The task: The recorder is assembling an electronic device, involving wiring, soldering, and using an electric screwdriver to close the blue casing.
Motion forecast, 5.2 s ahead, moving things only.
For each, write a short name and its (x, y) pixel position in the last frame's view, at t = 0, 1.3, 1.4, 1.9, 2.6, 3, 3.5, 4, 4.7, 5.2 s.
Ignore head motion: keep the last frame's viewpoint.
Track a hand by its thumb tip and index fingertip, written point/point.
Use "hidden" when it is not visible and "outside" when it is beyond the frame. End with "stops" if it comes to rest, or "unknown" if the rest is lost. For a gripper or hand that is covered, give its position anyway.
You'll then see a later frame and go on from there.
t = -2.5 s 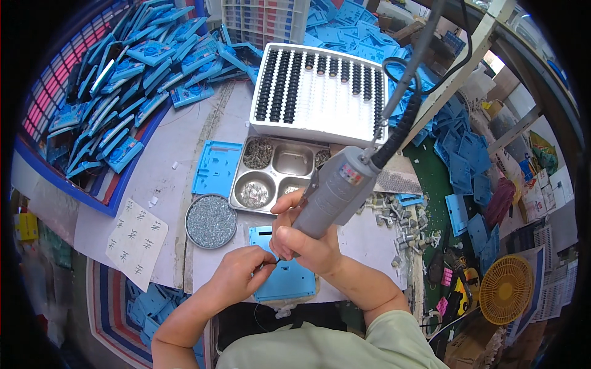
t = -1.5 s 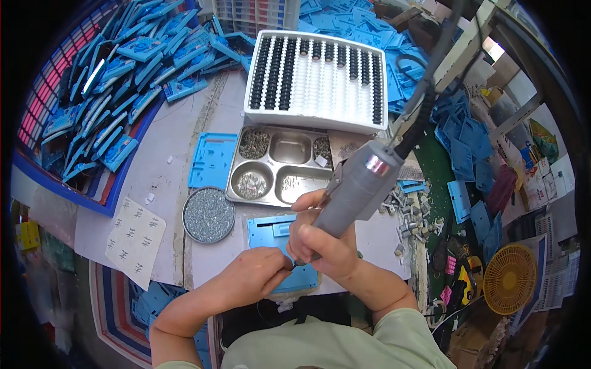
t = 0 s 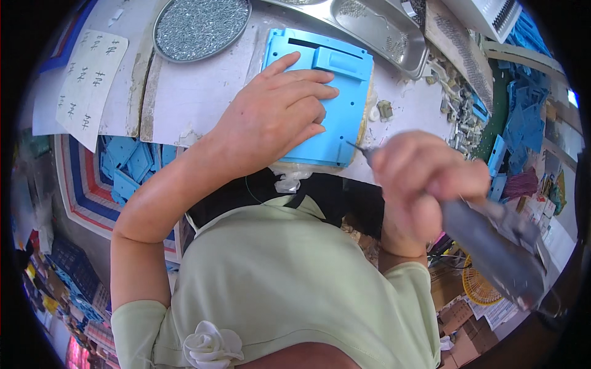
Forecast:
grey electric screwdriver: (480, 242) (513, 204) (513, 203) (518, 194) (517, 95) (521, 98) (497, 76) (489, 52) (517, 48) hidden
left hand: (317, 128)/(313, 116) (325, 139)/(321, 130) (325, 140)/(322, 130) (290, 123)/(288, 112) (234, 87)/(228, 78) (257, 124)/(248, 124) (250, 134)/(242, 135) (252, 133)/(245, 129) (269, 93)/(260, 88) (278, 63)/(268, 60)
right hand: (389, 204)/(422, 191) (473, 238)/(520, 166) (469, 239)/(511, 168) (474, 174)/(498, 123) (475, 50)/(481, 15) (481, 48)/(485, 13) (387, 23)/(407, 24) (391, 26)/outside (475, 12)/outside (292, 57)/(310, 30)

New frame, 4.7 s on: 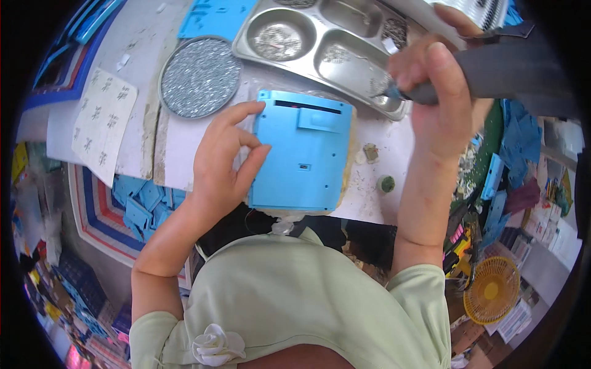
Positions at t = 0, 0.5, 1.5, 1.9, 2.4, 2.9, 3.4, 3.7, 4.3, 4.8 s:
grey electric screwdriver: (494, 74) (500, 45) (500, 45) (500, 45) (486, 42) (471, 39) (455, 38) (469, 27) (463, 98) (469, 94)
left hand: (263, 149)/(254, 146) (269, 119)/(261, 116) (270, 112)/(261, 109) (263, 112)/(259, 110) (318, 125)/(314, 114) (322, 132)/(321, 123) (320, 127)/(312, 121) (314, 141)/(305, 135) (315, 154)/(310, 146) (319, 156)/(314, 147)
right hand: (437, 58)/(439, 12) (282, 113)/(296, 86) (302, 94)/(307, 92) (322, 141)/(350, 97) (322, 156)/(359, 113) (320, 156)/(349, 114) (517, 20)/(493, 1) (481, 20)/outside (365, 74)/(383, 72) (387, 83)/(375, 49)

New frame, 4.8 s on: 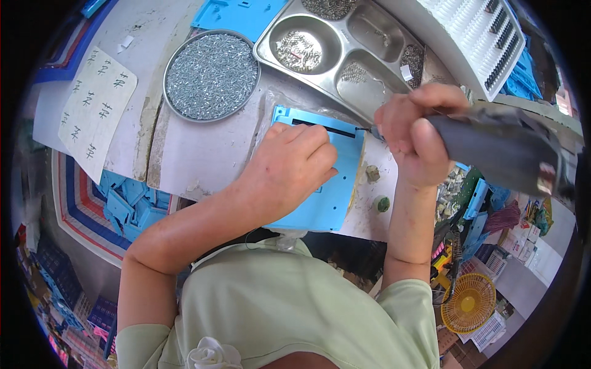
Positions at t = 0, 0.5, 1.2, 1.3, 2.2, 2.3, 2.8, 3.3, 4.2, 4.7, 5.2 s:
grey electric screwdriver: (485, 148) (499, 204) (496, 175) (491, 168) (479, 223) (476, 216) (445, 115) (455, 143) (428, 252) (387, 273) (407, 311)
left hand: (326, 175)/(324, 167) (331, 171)/(334, 159) (311, 169)/(319, 159) (311, 176)/(317, 166) (298, 182)/(301, 169) (294, 181)/(296, 169) (291, 189)/(275, 186) (293, 186)/(283, 184) (271, 182)/(268, 172) (216, 84)/(211, 80) (250, 176)/(245, 169)
right hand: (422, 130)/(414, 91) (489, 216)/(498, 173) (451, 155)/(452, 114) (435, 144)/(438, 113) (421, 270)/(423, 199) (414, 264)/(413, 193) (332, 95)/(325, 66) (283, 112)/(315, 106) (346, 284)/(329, 217) (256, 262)/(271, 237) (298, 321)/(311, 283)

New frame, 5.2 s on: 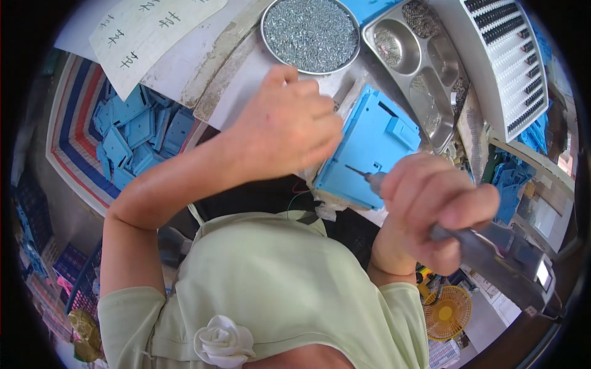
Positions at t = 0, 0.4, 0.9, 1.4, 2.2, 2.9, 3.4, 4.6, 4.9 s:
grey electric screwdriver: (485, 254) (483, 273) (429, 290) (477, 288) (486, 224) (508, 274) (525, 227) (536, 215) (536, 197)
closed blue device casing: (369, 148) (369, 148) (369, 148) (369, 148) (369, 148) (391, 127) (118, 146) hidden hidden
left hand: (320, 137)/(321, 128) (325, 175)/(339, 168) (295, 140)/(323, 112) (362, 169)/(384, 165) (357, 179)/(381, 169) (349, 117)/(361, 91) (115, 144)/(105, 153) unknown
right hand: (431, 258)/(446, 221) (442, 288)/(457, 243) (356, 256)/(376, 236) (447, 293)/(466, 256) (465, 205)/(472, 184) (497, 259)/(507, 233) (505, 200)/(508, 180) (510, 189)/(509, 178) (514, 187)/(532, 189)

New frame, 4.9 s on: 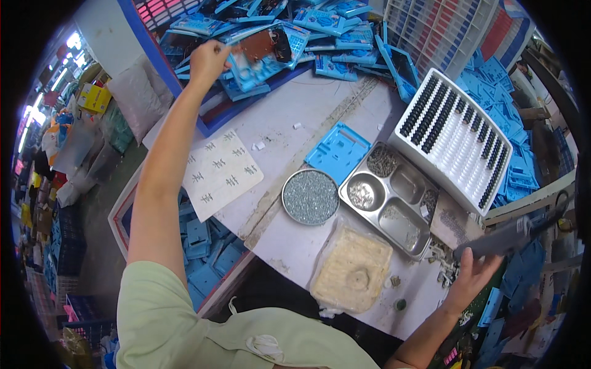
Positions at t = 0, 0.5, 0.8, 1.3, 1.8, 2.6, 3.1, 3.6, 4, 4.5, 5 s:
grey electric screwdriver: (497, 241) (467, 151) stops
open blue casing with circuit board: (259, 54) (352, 238) (351, 275) (354, 268) stops
large blue plastic crate: (217, 42) (217, 42) (217, 42) (217, 42) (225, 81) (198, 75) (182, 97) (190, 124) stops
white sheet with handwritten characters: (220, 173) (220, 173) (220, 173) (220, 173) (220, 173) (220, 173) (220, 173) (246, 173) (249, 189) stops
left hand: (233, 47)/(227, 53) (300, 232)/(300, 237) (308, 288)/(300, 290) (310, 282)/(300, 278) (202, 99)/(176, 89) (181, 126)/(161, 114) (169, 151)/(140, 143) (217, 193)/(207, 200) (285, 251)/(292, 241) (344, 285)/(346, 280) (348, 284)/(351, 279)
right hand: (477, 249)/(503, 237) (369, 251)/(361, 227) (379, 272)/(366, 274) (376, 271)/(383, 284) (384, 283)/(388, 286) (377, 282)/(383, 284) (370, 279)/(374, 280) (378, 275)/(381, 277) (417, 314)/(423, 311) (372, 271)/(376, 267) (370, 265)/(375, 266)

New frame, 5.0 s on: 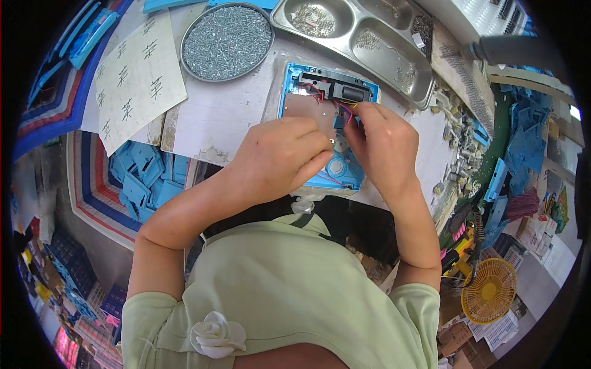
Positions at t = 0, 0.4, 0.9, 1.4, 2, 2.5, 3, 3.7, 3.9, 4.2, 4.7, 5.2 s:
left hand: (321, 155)/(323, 148) (326, 144)/(323, 138) (336, 124)/(339, 109) (307, 123)/(309, 114) (284, 125)/(282, 118) (293, 126)/(293, 120) (334, 127)/(340, 112) (330, 120)/(333, 111) (334, 120)/(334, 112) (332, 123)/(333, 119) (321, 129)/(330, 120) (335, 119)/(345, 105)

